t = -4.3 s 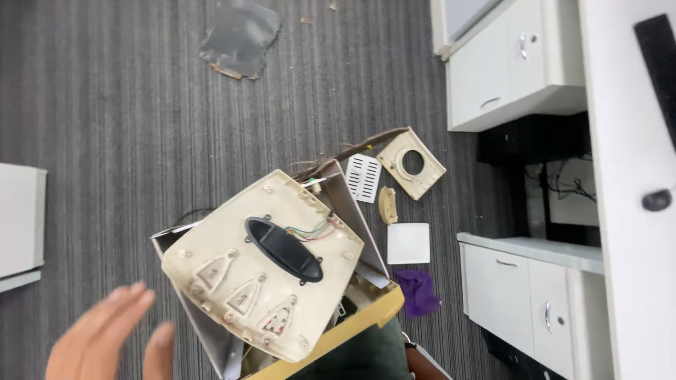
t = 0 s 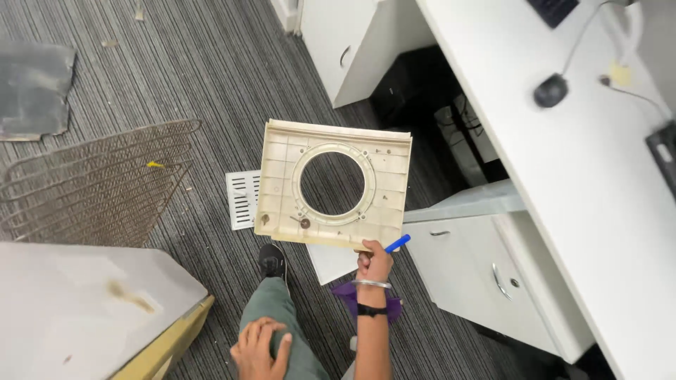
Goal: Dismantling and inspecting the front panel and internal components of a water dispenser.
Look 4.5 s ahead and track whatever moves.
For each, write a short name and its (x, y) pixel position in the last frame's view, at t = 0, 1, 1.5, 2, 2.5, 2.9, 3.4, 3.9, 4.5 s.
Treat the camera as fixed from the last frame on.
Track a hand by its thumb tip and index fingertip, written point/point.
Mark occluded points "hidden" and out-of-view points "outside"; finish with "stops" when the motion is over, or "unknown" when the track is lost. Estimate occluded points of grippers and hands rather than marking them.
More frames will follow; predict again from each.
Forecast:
beige plastic cover with round hole: (333, 184) outside outside outside outside outside outside outside outside
blue-handled screwdriver: (391, 248) outside outside outside outside outside outside outside outside
left hand: (285, 335)/(277, 322) outside outside outside outside outside outside outside outside
right hand: (367, 242)/(370, 247) outside outside outside outside outside outside outside outside

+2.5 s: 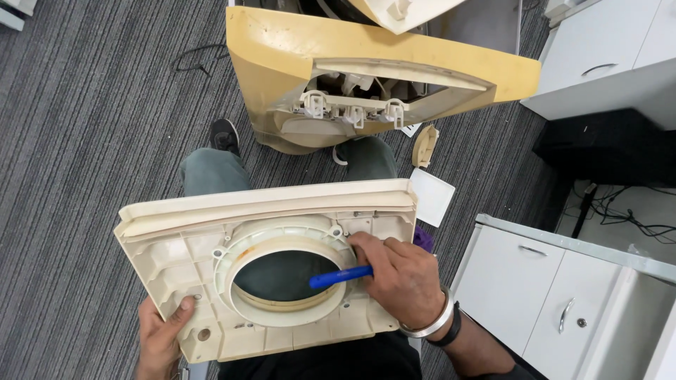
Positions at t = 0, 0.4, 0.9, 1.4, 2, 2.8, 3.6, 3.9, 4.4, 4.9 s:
beige plastic cover with round hole: (272, 270) (274, 268) (280, 266) (282, 264) (280, 264) (280, 260) (271, 258) (271, 255) (271, 255) (275, 251)
blue-handled screwdriver: (354, 274) (355, 259) (356, 257) (357, 254) (359, 241) (360, 237) (438, 246) (407, 240) (405, 235) (418, 238)
left hand: (189, 300)/(193, 279) (193, 300)/(196, 278) (200, 283)/(193, 253) (199, 289)/(188, 257) (200, 291)/(201, 261) (202, 284)/(206, 260) (196, 281)/(205, 264) (197, 278)/(205, 261) (196, 277)/(205, 261) (201, 272)/(210, 254)
right hand: (361, 253)/(354, 234) (356, 241)/(353, 226) (354, 243)/(354, 231) (356, 250)/(356, 237) (363, 236)/(357, 225) (355, 226)/(357, 217) (409, 242)/(407, 241) (380, 237)/(390, 229) (379, 233)/(386, 226) (393, 229)/(398, 228)

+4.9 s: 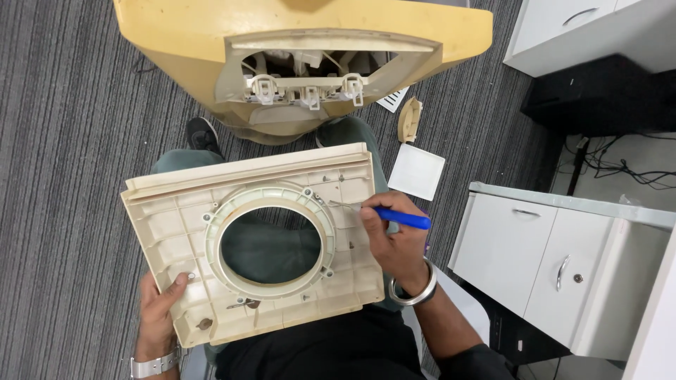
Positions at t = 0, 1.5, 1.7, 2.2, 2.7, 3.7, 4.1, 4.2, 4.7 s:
beige plastic cover with round hole: (258, 245) (261, 235) (260, 232) (267, 235) (251, 256) (645, 304) (542, 253) (525, 233) (446, 154)
blue-handled screwdriver: (389, 215) (375, 255) (355, 287) (356, 269) (392, 270) outside (597, 352) (577, 326) (491, 206)
left hand: (182, 275)/(191, 255) (183, 267)/(190, 250) (182, 267)/(190, 248) (183, 277)/(187, 251) (165, 291)/(168, 272) (296, 251)/(299, 240) (333, 252)/(332, 238) (343, 250)/(342, 236) (462, 220)/(462, 200)
right hand: (362, 209)/(369, 208) (359, 257)/(354, 253) (350, 286)/(344, 278) (354, 265)/(357, 261) (376, 288)/(373, 284) (630, 379)/(645, 366) (569, 339)/(574, 318) (548, 316)/(549, 298) (472, 206)/(475, 203)

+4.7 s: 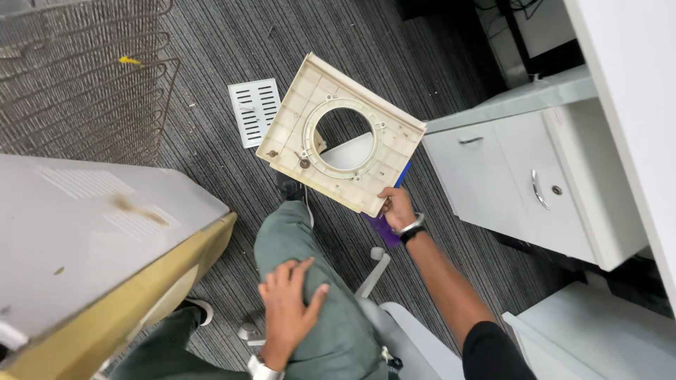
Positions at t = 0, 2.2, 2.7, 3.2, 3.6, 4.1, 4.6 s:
beige plastic cover with round hole: (341, 137) (241, 126) (232, 114) (270, 158) stops
blue-handled screwdriver: (400, 179) (260, 120) (254, 106) (320, 155) (293, 195) (168, 340) outside
water dispenser body with yellow front: (100, 259) (100, 259) (100, 259) (100, 259) (105, 240) (73, 321) outside
cream front panel with tap levers: outside outside outside outside outside outside (33, 268)
right hand: (380, 194)/(382, 187) (268, 114)/(271, 116) (261, 111)/(265, 109) (311, 159)/(311, 166) (278, 206)/(269, 209) (143, 353)/(140, 334) outside

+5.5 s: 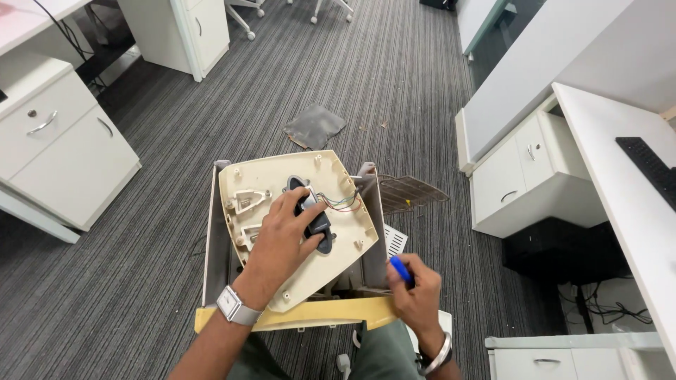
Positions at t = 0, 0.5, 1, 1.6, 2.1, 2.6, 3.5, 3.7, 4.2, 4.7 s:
blue-handled screwdriver: (404, 274) (357, 183) (344, 209) (338, 237) (337, 234) (332, 237) (335, 239) (336, 240) (392, 185) (359, 194)
cream front panel with tap levers: (297, 224) (296, 189) (290, 204) (289, 215) (283, 210) stops
black indicator module with wires: (312, 214) (318, 178) (308, 197) (310, 209) (309, 205) stops
left hand: (320, 240)/(324, 205) (324, 202)/(331, 169) (314, 218)/(304, 165) (308, 236)/(303, 180) stops
right hand: (388, 266)/(387, 264) (347, 186)/(344, 184) (347, 212)/(335, 199) (348, 236)/(334, 222) (348, 234)/(334, 220) (345, 236)/(332, 221) (341, 236)/(330, 219) (345, 239)/(330, 221) (367, 205)/(357, 200) (342, 199)/(349, 191)

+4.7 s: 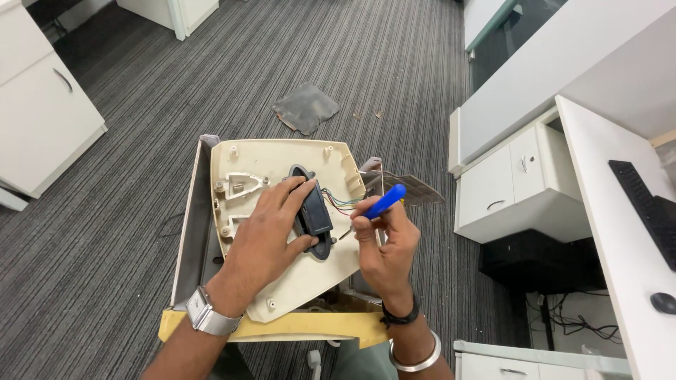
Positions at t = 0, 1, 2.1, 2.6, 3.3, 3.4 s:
blue-handled screwdriver: (375, 210) (367, 216) (354, 210) (357, 221) stops
left hand: (313, 245)/(311, 181) (313, 246)/(311, 181) (315, 243)/(311, 179) (316, 242)/(322, 186) (334, 242)/(345, 205) (340, 239)/(346, 207)
right hand: (357, 214)/(363, 205) (346, 220)/(354, 212) (327, 224)/(349, 210) (327, 228)/(344, 216) stops

